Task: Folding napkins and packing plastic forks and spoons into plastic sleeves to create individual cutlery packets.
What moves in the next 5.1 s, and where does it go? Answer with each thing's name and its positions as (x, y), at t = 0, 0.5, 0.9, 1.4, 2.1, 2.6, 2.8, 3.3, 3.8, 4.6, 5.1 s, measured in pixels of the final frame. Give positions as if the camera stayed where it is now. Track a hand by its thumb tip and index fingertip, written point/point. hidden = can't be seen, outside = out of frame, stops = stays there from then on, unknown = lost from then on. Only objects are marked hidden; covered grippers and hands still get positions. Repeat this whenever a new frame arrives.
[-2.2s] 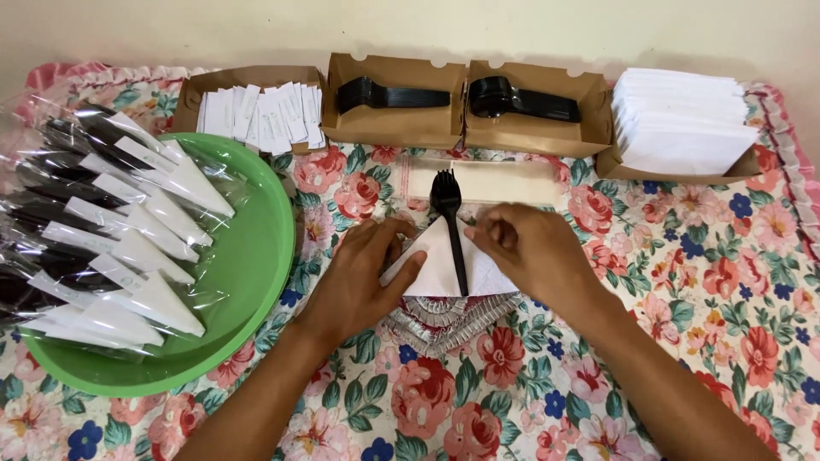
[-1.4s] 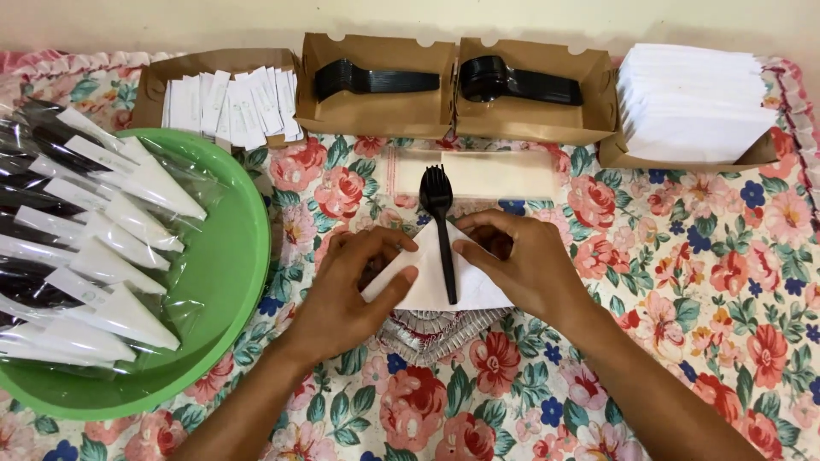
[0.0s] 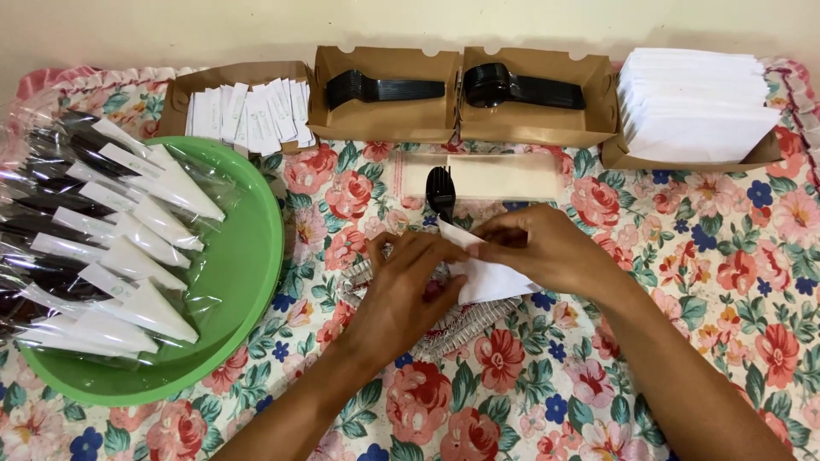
black plastic fork and spoon pair: (445, 211) (427, 196) (405, 211) (448, 232) (375, 201) (331, 195) (333, 195) (332, 208) (329, 248) (333, 234) (333, 232)
white paper napkin: (484, 271) (455, 265) (448, 266) (467, 302) (440, 256) (409, 227) (412, 226) (414, 219) (410, 224) (390, 255) (392, 258)
left hand: (460, 281)/(466, 260) (441, 252)/(431, 236) (426, 252)/(420, 241) (451, 284)/(450, 266) (405, 236)/(405, 222) (372, 222)/(372, 211) (376, 224)/(375, 208) (388, 224)/(382, 211) (402, 229)/(383, 214) (388, 242)/(392, 242) (393, 236)/(387, 221)
right hand: (471, 245)/(470, 239) (458, 250)/(448, 239) (454, 253)/(443, 241) (464, 237)/(456, 221) (513, 197)/(458, 197) (436, 243)/(433, 254) (436, 243)/(433, 251) (434, 242)/(429, 244) (432, 253)/(439, 231) (429, 265)/(421, 257) (425, 271)/(420, 251)

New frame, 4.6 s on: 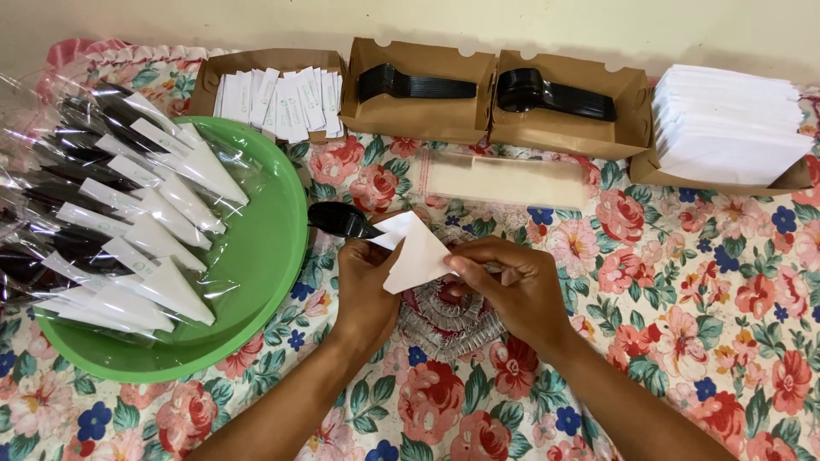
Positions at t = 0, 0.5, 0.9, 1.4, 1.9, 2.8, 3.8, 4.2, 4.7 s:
black plastic fork and spoon pair: (359, 227) (360, 225) (373, 214) (392, 190) (419, 185) (349, 240) (328, 221) (329, 221) (368, 238)
white paper napkin: (415, 252) (418, 256) (428, 245) (441, 222) (443, 225) (376, 298) (357, 275) (361, 274) (392, 302)
small white toothpick packet: hidden hidden hidden hidden hidden hidden hidden (277, 71) (400, 223)
left hand: (413, 239)/(417, 239) (421, 234)/(415, 219) (409, 227)/(417, 224) (431, 233)/(429, 222) (445, 246)/(438, 230) (376, 300)/(385, 275) (356, 270)/(366, 256) (360, 272)/(369, 253) (390, 309)/(407, 274)
right hand: (457, 266)/(448, 257) (452, 272)/(446, 251) (456, 271)/(449, 259) (459, 261)/(451, 251) (445, 265)/(436, 256) (448, 266)/(430, 275) (287, 107)/(311, 88) (272, 53)/(291, 75) (400, 215)/(405, 220)

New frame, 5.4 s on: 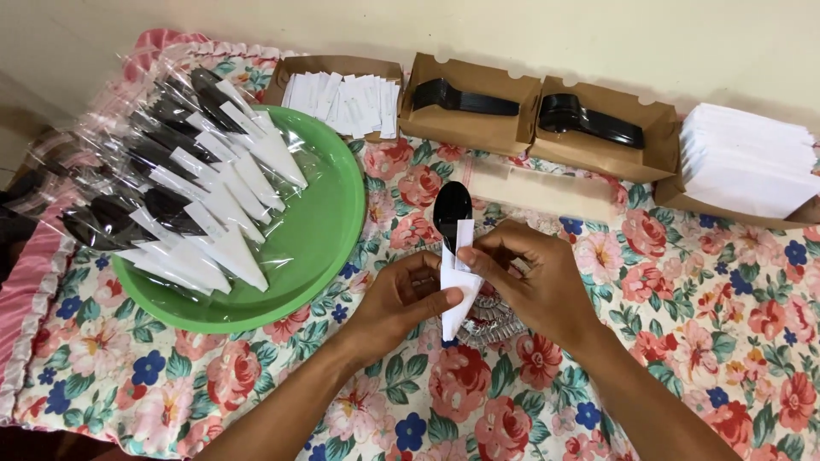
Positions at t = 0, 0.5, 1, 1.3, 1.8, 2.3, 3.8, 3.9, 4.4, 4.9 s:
black plastic fork and spoon pair: (450, 230) (482, 252) (572, 224) (579, 223) (571, 225) (579, 222) (626, 215) (626, 214) (657, 208) (647, 214)
white paper napkin: (457, 295) (490, 310) (562, 280) (568, 280) (564, 283) (569, 279) (595, 270) (595, 269) (609, 261) (600, 266)
small white toothpick packet: (464, 248) (494, 272) (580, 244) (585, 243) (578, 245) (587, 242) (629, 232) (630, 232) (655, 229) (647, 237)
clear plastic sleeve: hidden hidden (554, 191) (554, 191) (539, 191) (540, 181) (541, 304) (538, 306) (545, 307) (553, 308)
left hand: (460, 293)/(454, 284) (495, 316)/(488, 307) (517, 218)/(499, 219) (490, 198)/(474, 191) (466, 178)/(457, 160) (472, 166)/(474, 166) (568, 299)/(559, 282) (563, 294)/(553, 286) (534, 272)/(538, 263) (560, 282)/(558, 265)
right hand: (467, 253)/(464, 261) (493, 302)/(482, 299) (567, 269)/(565, 261) (573, 269)/(569, 263) (567, 270)/(563, 262) (573, 268)/(570, 262) (606, 253)/(600, 249) (606, 253)/(601, 250) (629, 251)/(617, 245) (612, 262)/(610, 252)

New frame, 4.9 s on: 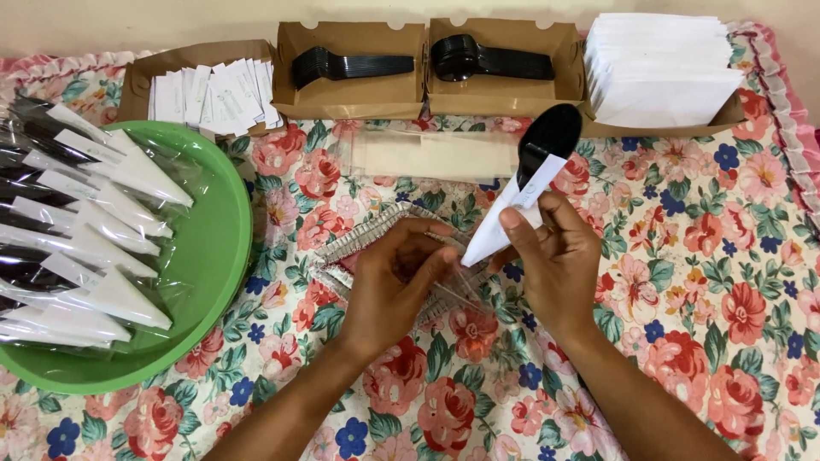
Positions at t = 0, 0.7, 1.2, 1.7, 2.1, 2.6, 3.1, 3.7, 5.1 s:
black plastic fork and spoon pair: (536, 156) (589, 135) (557, 142) (530, 157) (503, 172) (479, 184) (505, 173) (499, 207) (444, 283)
white paper napkin: (500, 224) (531, 211) (516, 211) (498, 223) (488, 235) (473, 253) (482, 237) (478, 264) (417, 346)
small white toothpick packet: (541, 182) (588, 164) (559, 166) (533, 177) (509, 190) (489, 202) (510, 193) (502, 228) (436, 307)
clear plastic sleeve: (448, 284) (440, 271) (444, 281) (446, 288) (446, 296) (434, 314) (416, 320) (422, 323) (434, 308)
left hand: (454, 253)/(451, 234) (473, 272)/(462, 240) (465, 267)/(457, 253) (466, 270)/(460, 257) (472, 278)/(465, 266) (460, 262)/(439, 233) (473, 284)/(455, 235) (476, 292)/(463, 232) (464, 267)/(439, 199)
right hand: (508, 217)/(510, 206) (549, 198)/(545, 190) (532, 198)/(526, 193) (512, 202)/(506, 204) (493, 214)/(489, 221) (473, 233)/(473, 233) (488, 224)/(486, 225) (501, 229)/(492, 212) (470, 267)/(449, 245)

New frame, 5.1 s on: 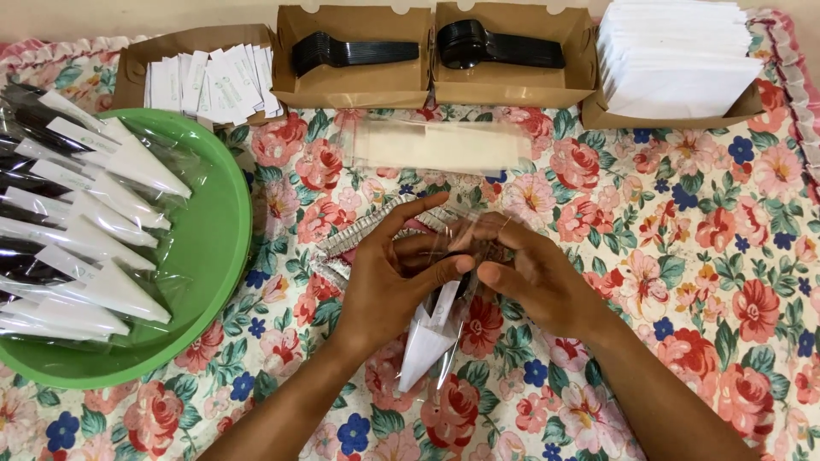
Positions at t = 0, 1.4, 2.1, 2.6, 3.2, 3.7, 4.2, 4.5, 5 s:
black plastic fork and spoon pair: (454, 282) (421, 215) (437, 198) (197, 110) (52, 210) (56, 204) stops
white paper napkin: (424, 346) (435, 277) (441, 264) (266, 193) (141, 236) (147, 239) stops
small white toothpick packet: (443, 305) (433, 232) (442, 218) (195, 143) (57, 218) (66, 212) (78, 203) stops
clear plastic sleeve: (442, 307) (431, 225) (448, 209) (256, 120) (112, 205) (108, 223) stops
left hand: (473, 264)/(447, 193) (419, 235)/(429, 219) (376, 202)/(411, 191) (312, 191)/(369, 170) (298, 180)/(394, 175) (356, 187)/(400, 183) (476, 253)/(481, 242) (555, 171)/(536, 172) (641, 83)/(651, 66)
right hand: (479, 264)/(456, 240) (443, 293)/(435, 263) (451, 283)/(446, 247) (242, 226)/(245, 155) (117, 251)/(99, 209) (180, 201)/(151, 163) (470, 189)/(456, 187) (547, 166)/(512, 163) (552, 172)/(531, 178)

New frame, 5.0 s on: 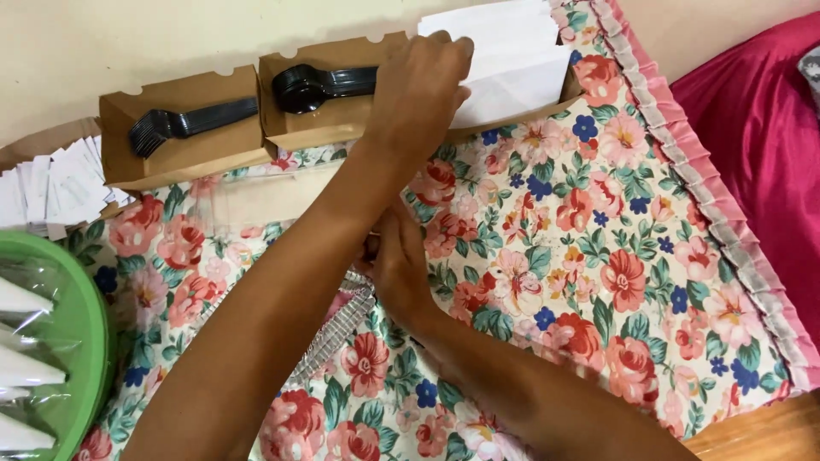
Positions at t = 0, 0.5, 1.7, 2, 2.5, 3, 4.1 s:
white paper napkin: (510, 92) (490, 81) (275, 302) (257, 297) (263, 305) (266, 298) (262, 260)
left hand: (460, 94)/(452, 81) (455, 81)/(451, 87) (249, 278)/(251, 272) (234, 281)/(217, 269) (252, 309)/(243, 300) (238, 298)/(238, 302) (213, 278)/(221, 261)
right hand: (378, 207)/(358, 218) (366, 206)/(356, 234) (262, 275)/(304, 308) (285, 269)/(287, 278) (264, 291)/(278, 296) (275, 291)/(289, 290) (308, 243)/(306, 232)

